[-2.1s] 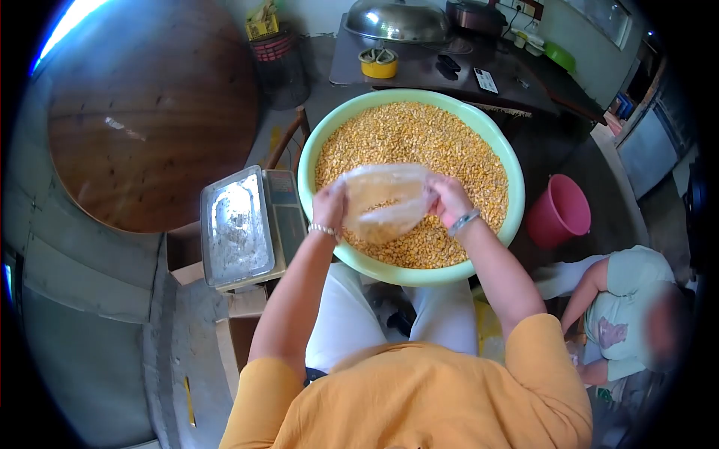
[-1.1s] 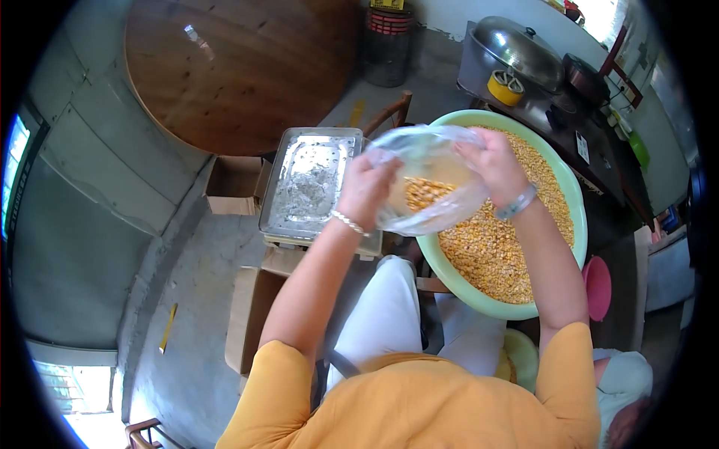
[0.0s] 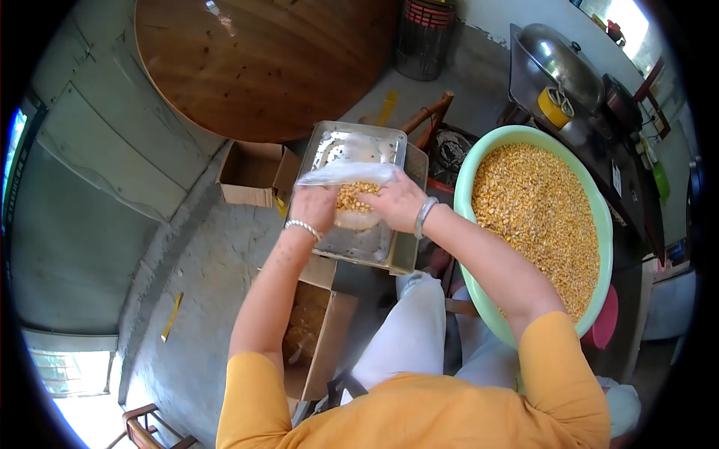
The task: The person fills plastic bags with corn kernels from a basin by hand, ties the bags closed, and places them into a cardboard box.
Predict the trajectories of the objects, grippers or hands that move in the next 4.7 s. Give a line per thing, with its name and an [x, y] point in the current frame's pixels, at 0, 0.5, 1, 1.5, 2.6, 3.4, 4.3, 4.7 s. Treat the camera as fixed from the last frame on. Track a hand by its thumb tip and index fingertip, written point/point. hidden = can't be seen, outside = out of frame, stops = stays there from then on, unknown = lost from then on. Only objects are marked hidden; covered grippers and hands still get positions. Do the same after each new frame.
left hand: [326, 200]/[330, 194] [345, 198]/[351, 193] [336, 178]/[347, 158] [448, 296]/[458, 289] [386, 209]/[387, 206] [359, 186]/[355, 184] [532, 242]/[523, 245] [525, 278]/[519, 275]
right hand: [382, 211]/[370, 205] [385, 208]/[385, 209] [403, 205]/[393, 199] [520, 260]/[516, 252] [529, 263]/[526, 257] [529, 260]/[526, 255] [533, 258]/[527, 254] [537, 258]/[533, 255]

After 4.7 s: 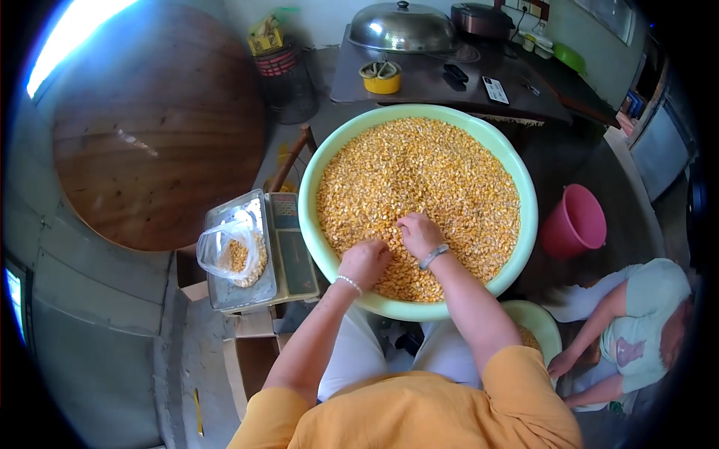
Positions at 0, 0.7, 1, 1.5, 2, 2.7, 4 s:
clear plastic bag of corn kernels: [234, 253] [234, 253] [234, 253] [234, 253] [234, 253] [233, 253] [231, 234]
left hand: [388, 252]/[383, 252] [370, 238]/[327, 208] [368, 239]/[331, 206] [364, 245]/[354, 225] [239, 290]/[228, 269] [228, 271]/[220, 258] [183, 207]/[194, 210]
right hand: [405, 225]/[400, 224] [470, 196]/[511, 179] [465, 195]/[500, 177] [407, 231]/[406, 221] stops

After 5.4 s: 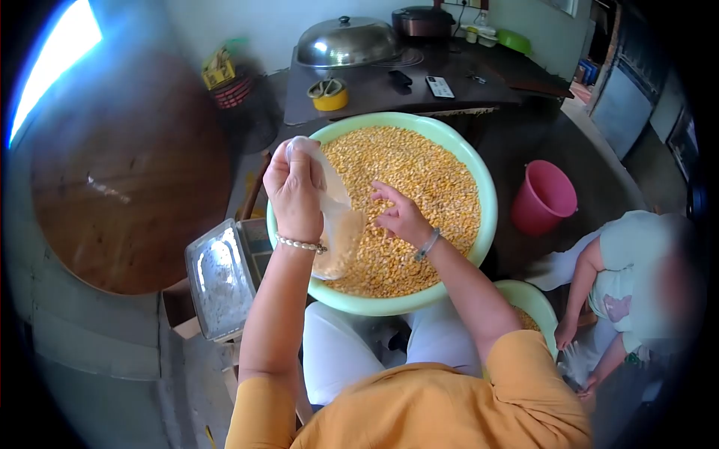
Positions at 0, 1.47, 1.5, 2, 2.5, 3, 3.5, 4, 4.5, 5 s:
clear plastic bag of corn kernels: [335, 222] [367, 249] [367, 249] [378, 254] [380, 250] [378, 238] [375, 239] [370, 247] [373, 256] [364, 249]
left hand: [300, 141]/[317, 150] [312, 242]/[309, 242] [313, 247]/[311, 246] [343, 244]/[343, 242] [353, 215]/[356, 225] [358, 241]/[352, 234] [357, 234]/[359, 233] [354, 228]/[350, 225] [366, 229]/[366, 231] [339, 228]/[345, 226]
right hand: [378, 221]/[376, 184] [420, 210]/[411, 206] [422, 212]/[414, 209] [418, 194]/[411, 211] [381, 192]/[379, 206] [387, 194]/[381, 182] [372, 216]/[362, 218] [375, 204]/[370, 216] [369, 209]/[366, 220] [366, 208]/[360, 216]

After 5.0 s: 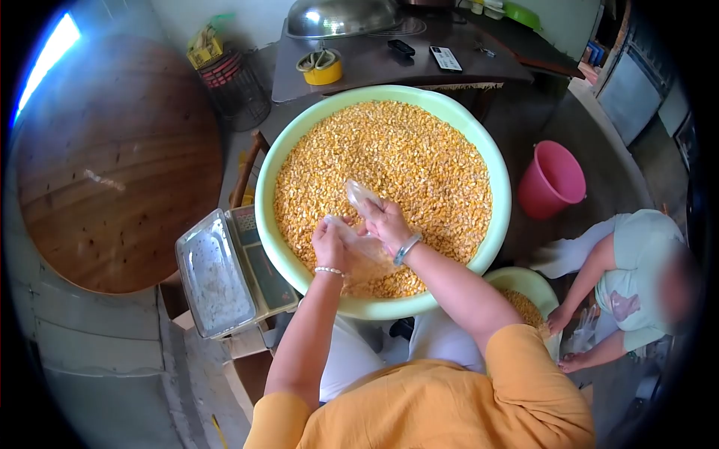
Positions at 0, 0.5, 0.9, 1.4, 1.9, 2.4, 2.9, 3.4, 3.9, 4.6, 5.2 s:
clear plastic bag of corn kernels: [362, 249] [367, 252] [361, 252] [370, 248] [376, 245] [378, 252] [376, 250] [363, 249] [374, 248] [379, 246] [371, 254]
left hand: [334, 221]/[341, 219] [338, 216]/[342, 215] [325, 213]/[327, 209] [359, 222]/[338, 190] [368, 241]/[347, 212] [372, 234]/[367, 222] [363, 239]/[362, 235] [342, 214]/[327, 196] [358, 219]/[358, 215] [367, 234]/[359, 210] [352, 223]/[358, 222]
right hand: [364, 200]/[357, 209] [353, 222]/[346, 214] [356, 228]/[347, 221] [355, 226]/[352, 226] [359, 217]/[354, 218] [360, 222]/[352, 219] [358, 216]/[352, 223] [359, 216]/[355, 226] [362, 207]/[355, 212] [370, 217]/[363, 210] [370, 223]/[363, 226]

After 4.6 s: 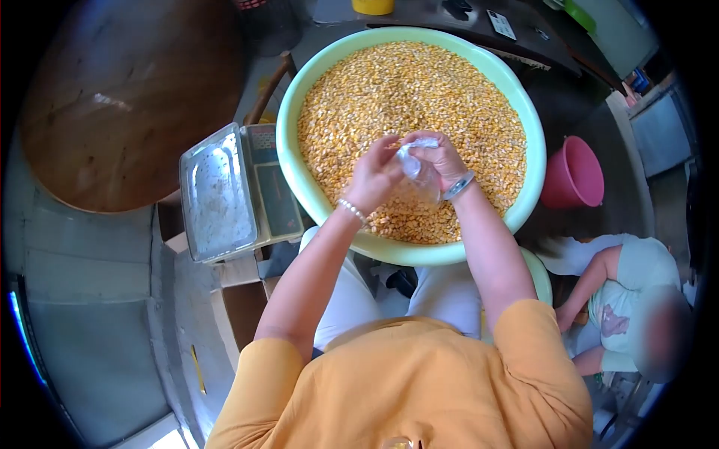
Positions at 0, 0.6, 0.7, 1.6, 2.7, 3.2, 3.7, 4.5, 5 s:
clear plastic bag of corn kernels: [412, 183] [402, 190] [404, 188] [396, 196] [393, 179] [412, 185] [421, 184] [377, 193] [205, 275]
left hand: [402, 167]/[397, 140] [387, 153]/[393, 153] [387, 150]/[393, 151] [395, 160]/[401, 155] [368, 147]/[368, 145] [400, 164]/[396, 141] [412, 166]/[412, 151] [386, 176]/[381, 167] [189, 274]/[188, 273]
right hand: [410, 150]/[404, 140] [409, 155]/[402, 156] [409, 154]/[402, 154] [396, 152]/[400, 151] [412, 147]/[405, 138] [409, 145]/[403, 147] [406, 149]/[407, 144] [449, 116]/[441, 121] [435, 125]/[432, 131]

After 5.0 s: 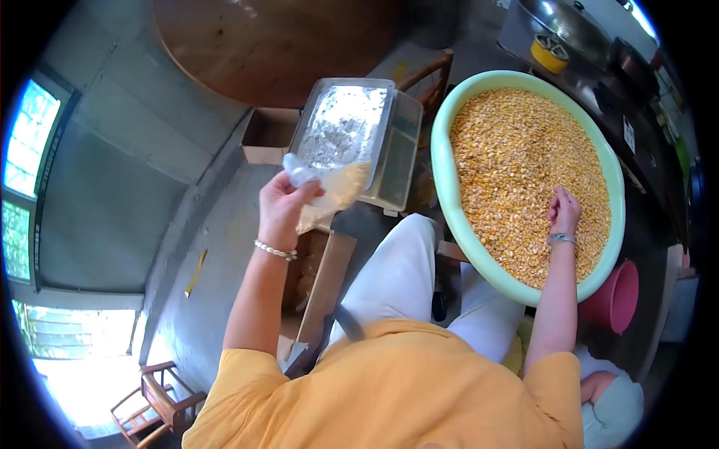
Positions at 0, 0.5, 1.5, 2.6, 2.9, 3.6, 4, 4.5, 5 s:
clear plastic bag of corn kernels: [330, 191] [290, 273] [324, 249] hidden hidden hidden hidden hidden hidden
left hand: [315, 181]/[312, 178] [276, 253]/[274, 253] [329, 241]/[329, 239] [320, 247]/[319, 248] [326, 224]/[327, 218] [537, 168]/[530, 148] [521, 254]/[537, 234] [510, 207]/[509, 201] [508, 221]/[505, 215]
right hand: [560, 187]/[555, 190] [552, 189]/[548, 190] [541, 254]/[539, 253] [529, 259]/[529, 255] [521, 261]/[522, 248] [542, 261]/[540, 258] [538, 263]/[536, 259] [562, 267]/[560, 263] [526, 368]/[523, 367]

